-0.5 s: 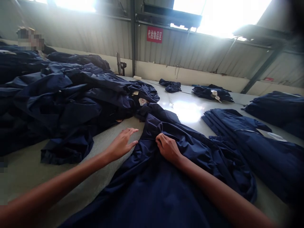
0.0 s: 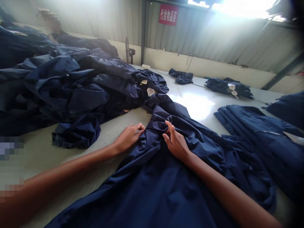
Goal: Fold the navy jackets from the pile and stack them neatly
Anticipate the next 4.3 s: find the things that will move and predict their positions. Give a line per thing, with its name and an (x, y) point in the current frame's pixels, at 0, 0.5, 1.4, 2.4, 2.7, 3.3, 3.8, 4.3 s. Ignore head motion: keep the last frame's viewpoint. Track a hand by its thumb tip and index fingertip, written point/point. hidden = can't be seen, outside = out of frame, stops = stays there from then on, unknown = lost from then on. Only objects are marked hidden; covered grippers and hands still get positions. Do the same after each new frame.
left hand: (145, 130)/(144, 133) (137, 120)/(138, 121) (143, 126)/(143, 124) (149, 140)/(148, 134) (144, 131)/(145, 128) (152, 134)/(154, 134) (146, 133)/(147, 124) (151, 137)/(155, 136)
right hand: (165, 134)/(165, 122) (165, 135)/(161, 123) (165, 137)/(159, 126) (166, 140)/(156, 133) (166, 140)/(157, 129) (168, 145)/(156, 132) (169, 145)/(155, 131) (168, 142)/(155, 130)

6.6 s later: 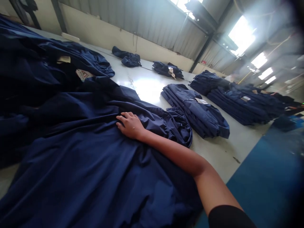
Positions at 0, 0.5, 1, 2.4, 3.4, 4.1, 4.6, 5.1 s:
navy jacket: (102, 161) (105, 168) (119, 164) (116, 144) (119, 151) (120, 149) (117, 150) (119, 141)
right hand: (117, 123)/(117, 117) (120, 123)/(118, 116) (161, 131)/(167, 128) (139, 104)/(139, 95) (142, 112)/(148, 109) (140, 107)/(136, 96) (154, 122)/(152, 115) (149, 95)/(151, 94)

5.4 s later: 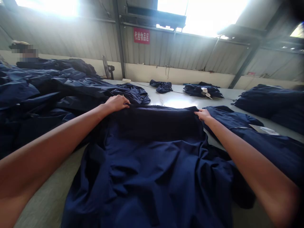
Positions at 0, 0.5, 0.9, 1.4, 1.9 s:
navy jacket: (154, 165) (153, 168) (158, 179) (158, 185) (158, 185)
left hand: (129, 106)/(130, 104) (144, 123)/(142, 117) (153, 127)/(152, 117) (132, 173)/(134, 150) (153, 165)/(157, 150)
right hand: (193, 113)/(195, 114) (179, 121)/(180, 117) (178, 130)/(180, 122) (194, 164)/(191, 148) (258, 165)/(247, 156)

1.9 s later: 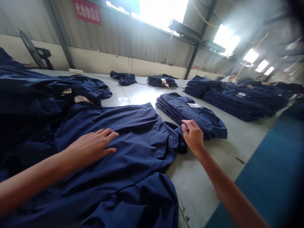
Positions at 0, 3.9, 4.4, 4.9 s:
navy jacket: (114, 155) (126, 129) (122, 128) (115, 148)
left hand: (114, 149)/(118, 137) (173, 151)/(178, 141) (166, 117)/(170, 118) (98, 103)/(99, 109)

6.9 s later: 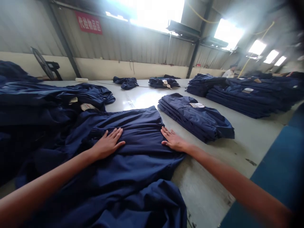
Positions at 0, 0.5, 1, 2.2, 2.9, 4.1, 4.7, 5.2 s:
navy jacket: (121, 161) (121, 161) (121, 161) (121, 161) (113, 169) (54, 210) (69, 204) (39, 223)
left hand: (124, 139)/(124, 129) (162, 140)/(159, 130) (116, 139)/(118, 131) (104, 134)/(110, 129) (18, 178)/(22, 162) outside outside outside
right hand: (161, 140)/(159, 128) (161, 145)/(158, 132) (161, 146)/(160, 133) (152, 141)/(150, 133) (128, 141)/(124, 139) outside outside/(11, 157) outside

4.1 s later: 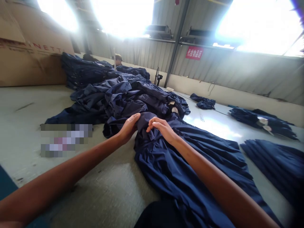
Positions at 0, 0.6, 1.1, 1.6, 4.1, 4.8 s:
navy jacket: (188, 168) (189, 171) (183, 168) (182, 168) (193, 178) (195, 172)
left hand: (140, 115)/(143, 116) (142, 116)/(141, 119) (137, 117)/(135, 116) (144, 135)/(140, 132) unknown
right hand: (152, 123)/(150, 126) (156, 122)/(154, 119) (165, 101)/(163, 98) (165, 69)/(166, 68) (234, 152)/(232, 153) (196, 143)/(198, 133)

